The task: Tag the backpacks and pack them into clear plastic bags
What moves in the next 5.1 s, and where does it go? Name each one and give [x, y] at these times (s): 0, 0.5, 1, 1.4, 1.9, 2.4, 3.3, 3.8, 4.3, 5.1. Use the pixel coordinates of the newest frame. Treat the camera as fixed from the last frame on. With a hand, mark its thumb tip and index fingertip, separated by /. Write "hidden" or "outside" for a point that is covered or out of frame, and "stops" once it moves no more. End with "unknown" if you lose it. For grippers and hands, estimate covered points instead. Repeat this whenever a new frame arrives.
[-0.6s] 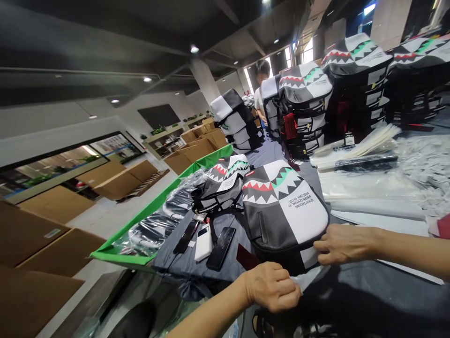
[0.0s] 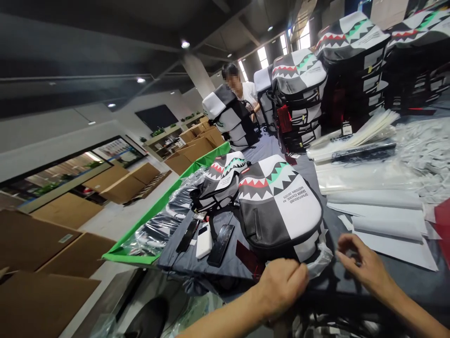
white protective handle wrap: [320, 263] [321, 255] [323, 258] [320, 261] [299, 266] [310, 264] [333, 246] [328, 235] stops
left hand: [308, 280]/[303, 275] [319, 267]/[316, 283] [318, 278]/[308, 282] [317, 267]/[308, 282] [287, 269]/[288, 267] [315, 255]/[315, 249] [323, 250]/[318, 261] [317, 249]/[322, 252] [318, 248]/[320, 257] [321, 250]/[322, 256]
right hand: [334, 250]/[340, 250] [324, 238]/[325, 243] [331, 238]/[327, 244] [327, 236]/[325, 240] [311, 262]/[304, 261] [320, 258]/[307, 258] [400, 262]/[395, 248] unknown

